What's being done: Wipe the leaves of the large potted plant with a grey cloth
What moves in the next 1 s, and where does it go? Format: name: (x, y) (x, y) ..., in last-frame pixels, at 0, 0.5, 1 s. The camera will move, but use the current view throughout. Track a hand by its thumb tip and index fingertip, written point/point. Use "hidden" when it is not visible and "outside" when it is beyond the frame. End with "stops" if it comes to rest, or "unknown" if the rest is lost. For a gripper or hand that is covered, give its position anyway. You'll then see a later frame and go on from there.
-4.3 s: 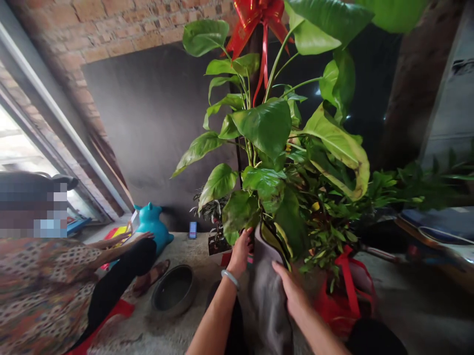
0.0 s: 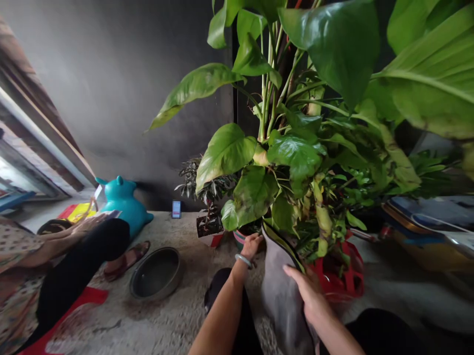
grey cloth: (284, 294) (270, 288) (283, 272)
right hand: (287, 264)/(287, 262) (272, 262)/(270, 253) (283, 251)/(284, 242)

